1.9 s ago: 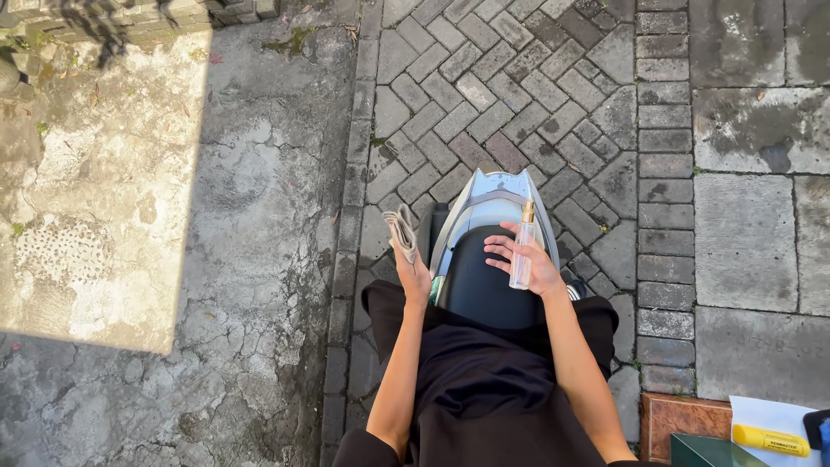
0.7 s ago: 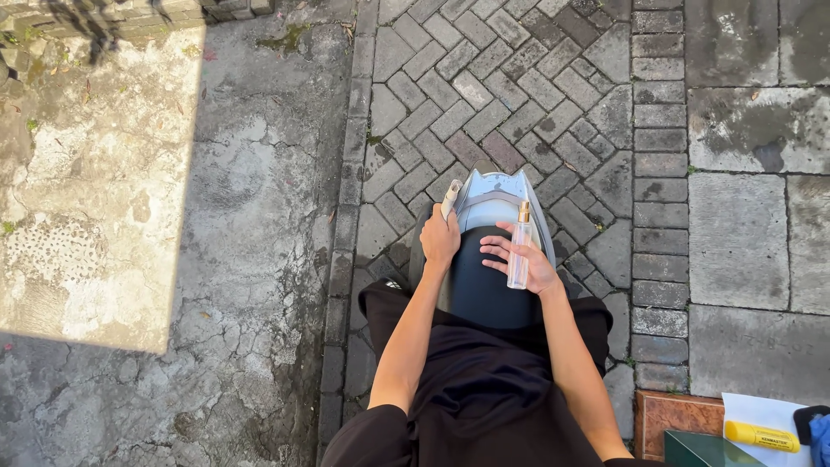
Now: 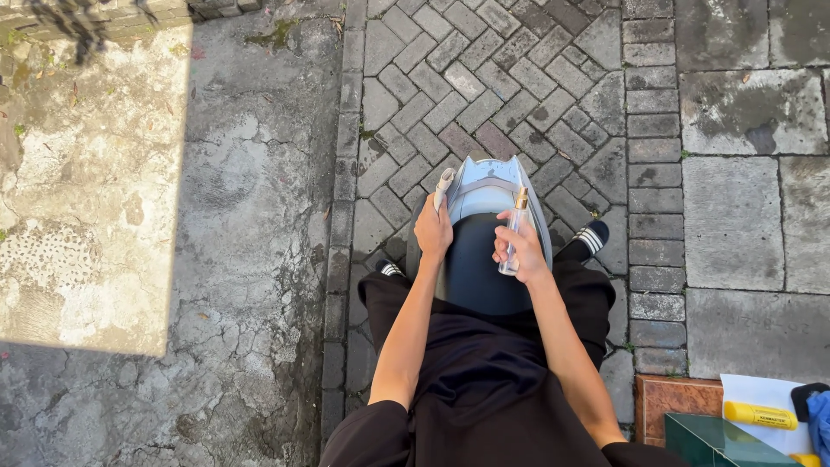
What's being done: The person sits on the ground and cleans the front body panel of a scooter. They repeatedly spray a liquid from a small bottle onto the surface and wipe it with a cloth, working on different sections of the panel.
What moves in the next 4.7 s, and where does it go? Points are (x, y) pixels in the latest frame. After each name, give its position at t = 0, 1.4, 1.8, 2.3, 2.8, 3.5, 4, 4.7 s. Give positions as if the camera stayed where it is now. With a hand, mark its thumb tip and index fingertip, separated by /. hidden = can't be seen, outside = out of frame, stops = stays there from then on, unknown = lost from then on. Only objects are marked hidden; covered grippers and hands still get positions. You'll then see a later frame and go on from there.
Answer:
clear spray bottle with gold nozzle: (514, 233) (541, 167) (543, 174) (567, 190) (548, 183) (579, 226) (564, 202) (522, 217)
folded beige cloth: (442, 189) (475, 231) (475, 233) (474, 237) (471, 237) (471, 242) (466, 250) (393, 259)
left hand: (443, 198)/(442, 194) (464, 227)/(467, 215) (459, 228)/(473, 222) (461, 234)/(469, 223) (455, 233)/(466, 225) (453, 239)/(463, 230) (451, 247)/(459, 237) (375, 267)/(381, 247)
right hand: (499, 230)/(500, 218) (582, 141)/(565, 109) (582, 142)/(560, 115) (588, 157)/(576, 148) (579, 158)/(572, 137) (571, 227)/(579, 197) (556, 201)/(567, 173) (518, 220)/(518, 192)

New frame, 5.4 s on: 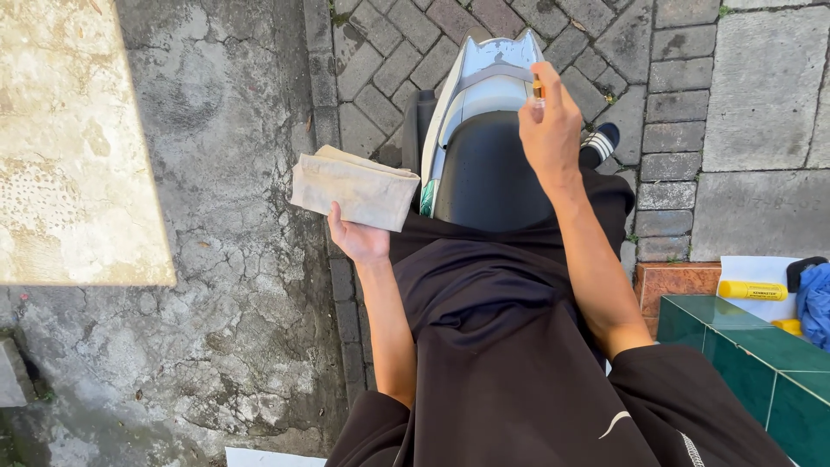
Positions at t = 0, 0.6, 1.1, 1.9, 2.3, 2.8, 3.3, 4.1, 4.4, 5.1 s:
clear spray bottle with gold nozzle: (538, 100) (603, 165) (490, 198) (449, 209) (438, 197) (500, 172) (444, 172) (453, 167) (440, 165) (407, 138)
folded beige cloth: (355, 189) (399, 156) (444, 149) (482, 176) (501, 166) (518, 139) (484, 175) (506, 160) (536, 152) (532, 153)
left hand: (331, 204)/(335, 174) (385, 166)/(384, 145) (443, 156)/(423, 128) (481, 227)/(459, 191) (470, 187)/(456, 186) (467, 207)/(473, 154) (428, 173)/(425, 122) (460, 161)/(450, 140) (463, 176)/(435, 141) (424, 142)/(397, 118)
right hand: (529, 101)/(538, 63) (589, 153)/(621, 120) (469, 201)/(488, 167) (493, 182)/(539, 124) (513, 174)/(505, 152) (504, 164)/(502, 138) (490, 197)/(487, 173) (518, 156)/(515, 143) (563, 142)/(552, 136) (551, 146)/(539, 140)

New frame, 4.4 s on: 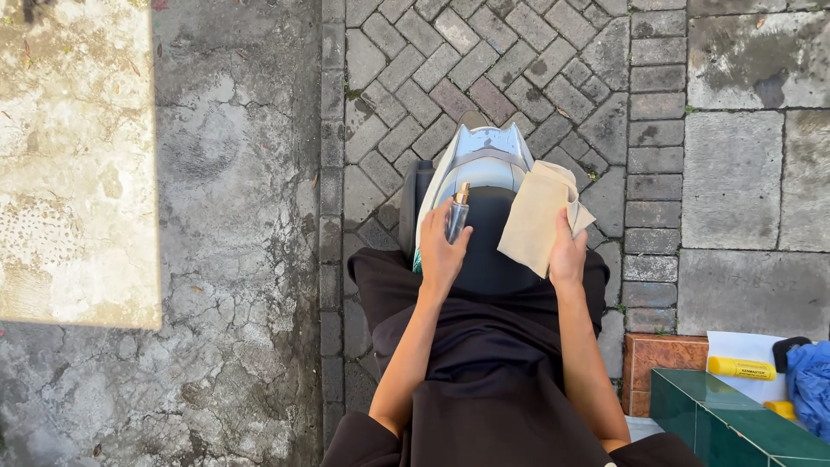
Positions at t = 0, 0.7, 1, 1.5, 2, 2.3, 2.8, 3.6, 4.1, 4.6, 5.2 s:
clear spray bottle with gold nozzle: (456, 218) (428, 193) (454, 185) (459, 181) (454, 188) stops
folded beige cloth: (541, 218) (537, 218) (536, 219) (536, 219) (527, 215) (470, 229) (454, 244) (484, 222) (441, 235) (476, 237) (495, 231)
left hand: (474, 232)/(451, 199) (441, 199)/(419, 177) (469, 193)/(448, 169) (470, 192)/(458, 168) (486, 213)/(453, 179) (477, 234)/(463, 191) (410, 238)/(471, 225) (398, 262)/(362, 206) (402, 219)/(441, 176) (459, 213)/(431, 190) (532, 239)/(510, 189)
right hand: (566, 210)/(555, 205) (555, 213)/(543, 207) (556, 214)/(545, 207) (554, 215)/(546, 206) (529, 235)/(523, 217) (474, 254)/(468, 212) (434, 284)/(434, 244) (502, 250)/(487, 226) (464, 279)/(483, 202) (506, 215)/(469, 187) (523, 222)/(501, 191)

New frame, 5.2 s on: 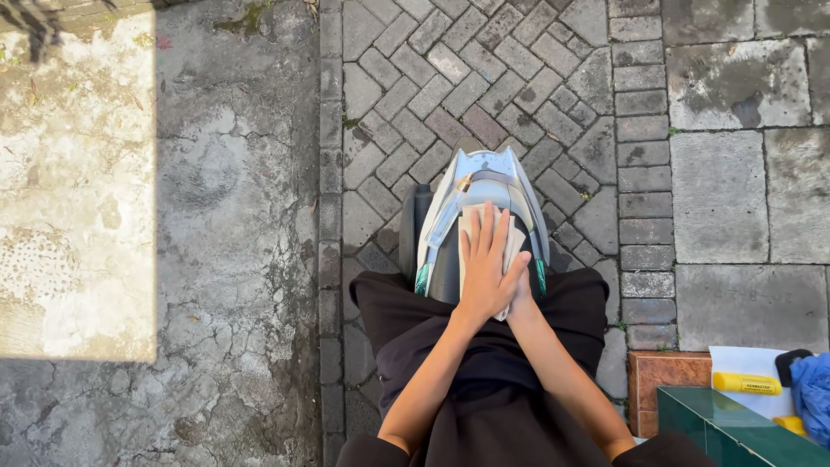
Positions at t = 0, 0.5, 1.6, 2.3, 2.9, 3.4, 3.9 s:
folded beige cloth: (493, 253) (497, 258) (483, 276) (480, 281) (477, 298) (499, 276) (518, 188)
left hand: (529, 257)/(505, 211) (505, 240)/(506, 213) (477, 246)/(478, 232) (483, 242)/(485, 233) (475, 249)/(474, 236) (456, 238)/(450, 224) (451, 230)/(436, 211)
right hand: (519, 244)/(497, 217) (520, 236)/(492, 219) (490, 249)/(479, 240) (483, 252)/(475, 249) (477, 289)/(465, 270) (507, 264)/(498, 255) (503, 206)/(537, 182)

